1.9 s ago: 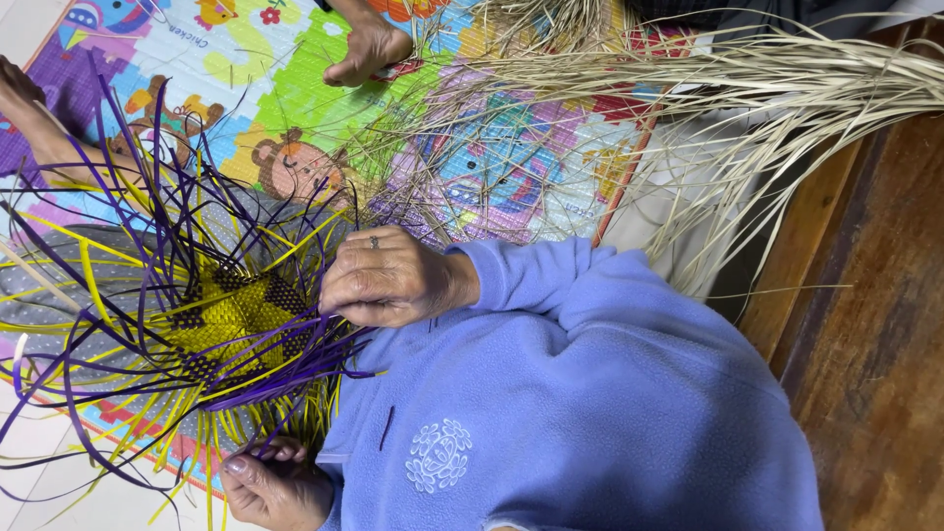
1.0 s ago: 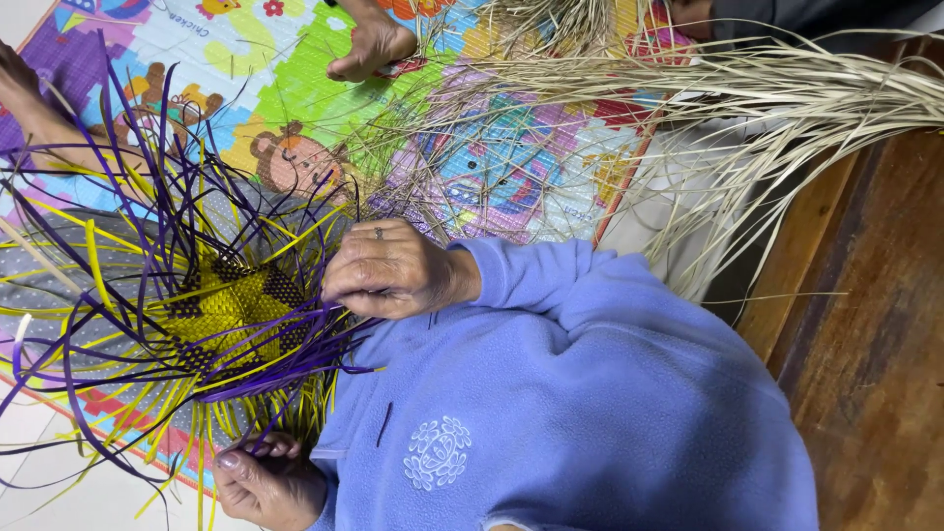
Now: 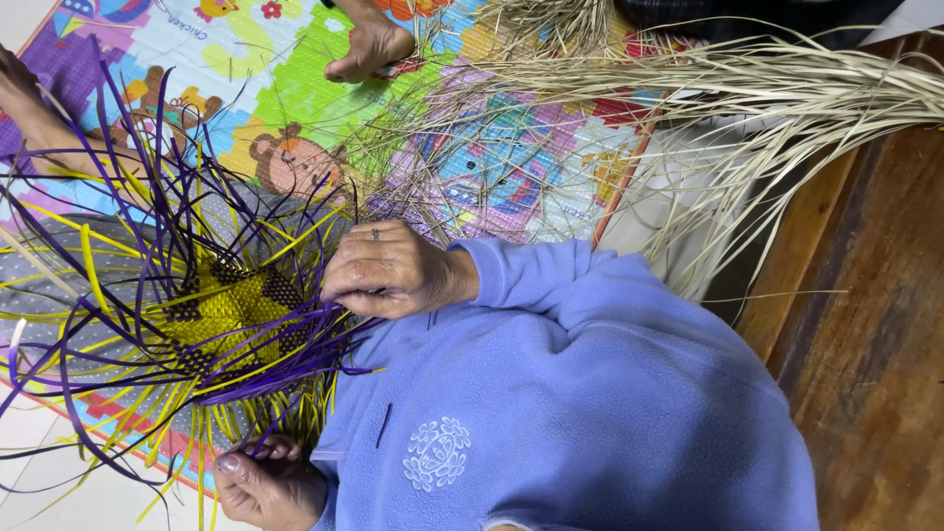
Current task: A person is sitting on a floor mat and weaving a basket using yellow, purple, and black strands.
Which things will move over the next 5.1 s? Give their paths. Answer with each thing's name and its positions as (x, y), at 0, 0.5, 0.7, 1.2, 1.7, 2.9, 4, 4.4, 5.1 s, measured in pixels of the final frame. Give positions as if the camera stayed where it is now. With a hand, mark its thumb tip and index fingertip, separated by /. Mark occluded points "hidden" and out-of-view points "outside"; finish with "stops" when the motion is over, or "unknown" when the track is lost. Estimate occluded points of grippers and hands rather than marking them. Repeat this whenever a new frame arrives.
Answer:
yellow and purple woven basket: (233, 319) (235, 319) (234, 319) (235, 319) (219, 326) (248, 315) (248, 324) (255, 316) (261, 314)
left hand: (221, 463)/(253, 455) (224, 463)/(254, 453) (224, 462)/(253, 453) (223, 464)/(255, 454) (223, 461)/(255, 462) (264, 412)/(298, 413) (251, 421)/(292, 414) (259, 415)/(298, 409) (232, 436)/(259, 428)
right hand: (334, 293)/(330, 293) (336, 293)/(331, 293) (335, 295)/(330, 294) (335, 294)/(330, 293) (330, 294)/(325, 293) (316, 309)/(312, 304) (318, 325)/(310, 321) (319, 322)/(311, 318) (321, 329)/(313, 328)

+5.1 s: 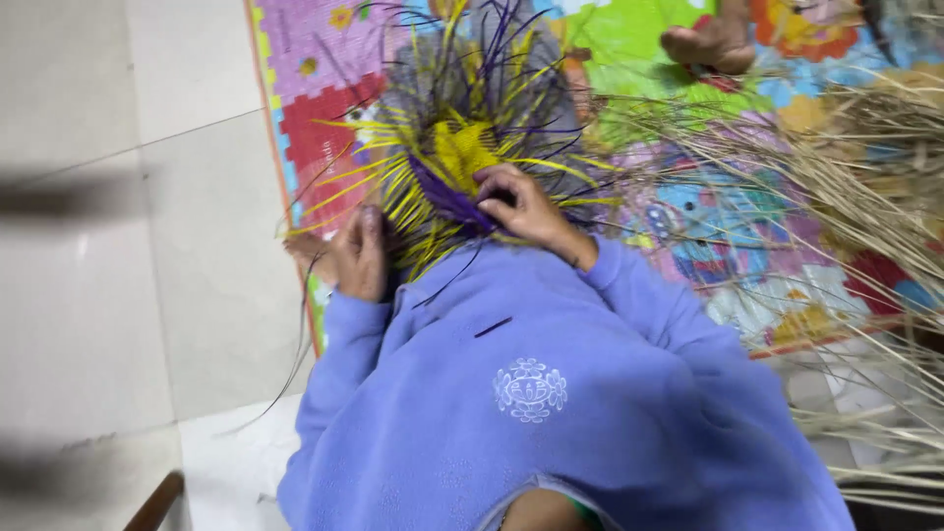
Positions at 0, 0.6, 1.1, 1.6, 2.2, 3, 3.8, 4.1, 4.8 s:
yellow and purple woven basket: (460, 155) (474, 208) (495, 165) (495, 142) (442, 156) (438, 163) (423, 168) (424, 167) (430, 172)
right hand: (483, 207)/(480, 200) (487, 264)/(482, 262) (503, 241)/(491, 236) (485, 205)/(487, 197) (453, 214)/(454, 210) (429, 72)/(427, 60) (404, 182)/(403, 177) (399, 164)/(401, 163) (398, 175)/(398, 166)

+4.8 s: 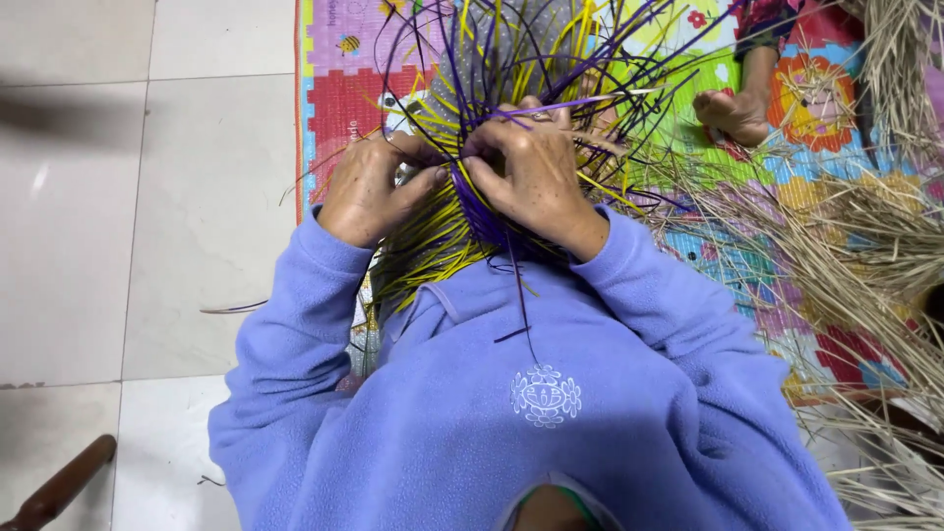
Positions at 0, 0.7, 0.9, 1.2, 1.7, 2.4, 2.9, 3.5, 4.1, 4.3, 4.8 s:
yellow and purple woven basket: (499, 170) (543, 156) (549, 155) (551, 159) (541, 163) (545, 164) (544, 162) (535, 166) (545, 163) (533, 169) (510, 165)
left hand: (435, 179)/(433, 167) (444, 173)/(436, 183) (444, 177)/(442, 179) (444, 179)/(442, 181) (447, 186)/(439, 181) (444, 181)/(447, 183) (442, 178)/(444, 180) (438, 176)/(432, 180) (435, 167)/(430, 172) (434, 167)/(421, 175) (421, 159)/(413, 181)
right hand: (467, 166)/(469, 157) (493, 184)/(492, 162) (495, 177)/(496, 164) (501, 182)/(495, 170) (476, 176)/(486, 167) (480, 177)/(487, 157) (494, 187)/(487, 172) (494, 185)/(500, 175) (495, 200)/(493, 188) (459, 231)/(468, 194) (457, 240)/(462, 207)

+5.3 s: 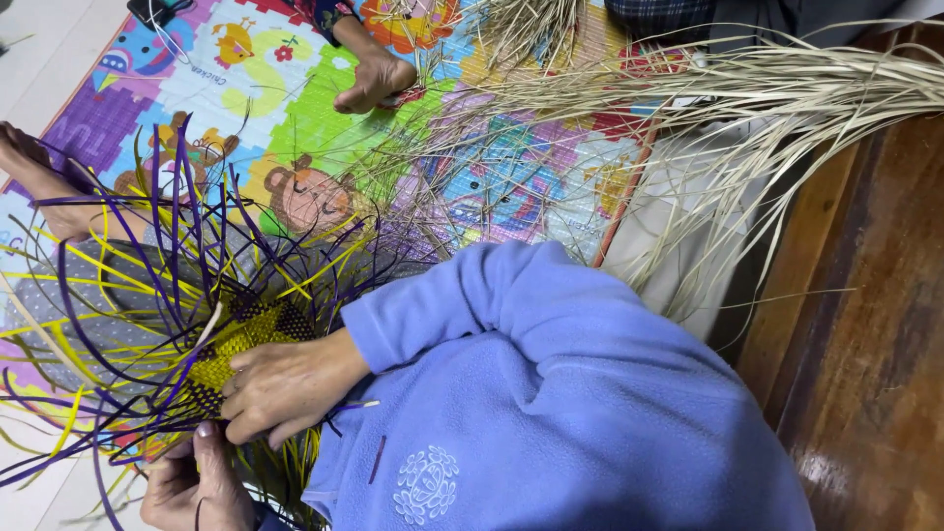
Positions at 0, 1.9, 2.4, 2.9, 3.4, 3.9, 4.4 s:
yellow and purple woven basket: (243, 354) hidden hidden (256, 337) (227, 319) (196, 330) (181, 325)
right hand: (284, 446)/(254, 429) (511, 185)/(512, 147) (451, 144)/(437, 92) (480, 241)/(473, 204) (480, 230)/(472, 188) (476, 257)/(468, 213) (496, 262)/(481, 220)

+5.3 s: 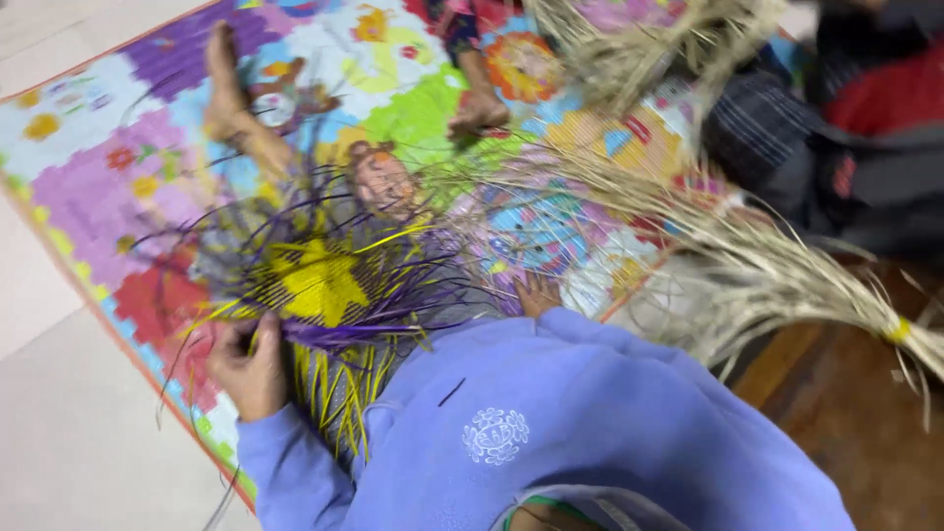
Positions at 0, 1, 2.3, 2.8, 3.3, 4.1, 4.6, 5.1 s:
yellow and purple woven basket: (314, 283) (342, 273) (339, 278) (345, 278) (339, 276) stops
left hand: (272, 318)/(263, 326) (288, 309)/(284, 315) stops
right hand: (520, 312)/(516, 280) (525, 315)/(525, 283) (505, 312)/(501, 298) (502, 313)/(501, 300) (499, 314)/(496, 301) stops

